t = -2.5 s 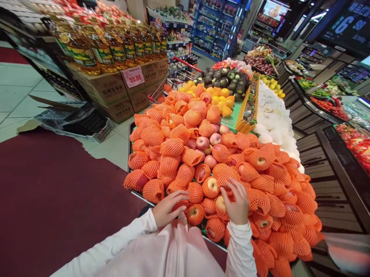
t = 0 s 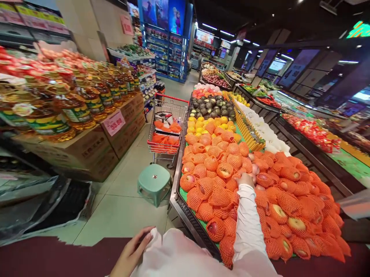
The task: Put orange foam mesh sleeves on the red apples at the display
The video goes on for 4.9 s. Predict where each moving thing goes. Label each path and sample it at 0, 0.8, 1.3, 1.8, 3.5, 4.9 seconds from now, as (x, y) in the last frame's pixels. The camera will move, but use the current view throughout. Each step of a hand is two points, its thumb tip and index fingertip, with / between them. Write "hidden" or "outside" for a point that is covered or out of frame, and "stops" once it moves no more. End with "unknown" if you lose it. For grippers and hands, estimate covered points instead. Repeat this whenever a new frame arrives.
orange foam mesh sleeve: hidden (133, 175) (156, 163) (182, 168) (204, 181) (211, 183)
left hand: (153, 235)/(156, 230) (125, 175)/(134, 178) (156, 160)/(161, 157) (170, 171)/(173, 168) (210, 185)/(211, 178) (206, 192)/(203, 186)
right hand: (237, 173)/(239, 175) (128, 187)/(133, 183) (225, 185)/(230, 181) (228, 189)/(234, 184) (213, 188)/(218, 183) (218, 190)/(218, 191)

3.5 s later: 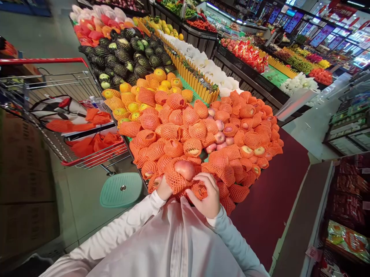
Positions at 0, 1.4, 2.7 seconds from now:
orange foam mesh sleeve: (176, 178) (185, 176) hidden
left hand: (185, 180)/(183, 167) (185, 187)/(178, 184) (197, 150)/(193, 135)
right hand: (190, 189)/(192, 180) (196, 183)/(196, 184) (202, 162)/(202, 150)

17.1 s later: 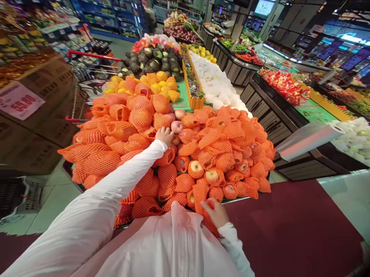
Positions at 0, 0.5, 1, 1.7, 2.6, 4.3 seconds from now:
orange foam mesh sleeve: (210, 217) (238, 193) (247, 208) (200, 214) (224, 212) (196, 202)
red apple: (174, 139) (168, 130) (152, 159) (195, 194) (212, 197) (198, 198)
left hand: (172, 143)/(174, 134) (174, 139)/(170, 124) (145, 163)/(159, 153) (185, 197)/(205, 194) (214, 214)/(216, 187) (182, 193)/(198, 187)
right hand: (204, 202)/(206, 202) (239, 182)/(243, 183) (246, 189)/(254, 187) (194, 231)/(178, 237) (218, 199)/(212, 197) (175, 178)/(168, 173)

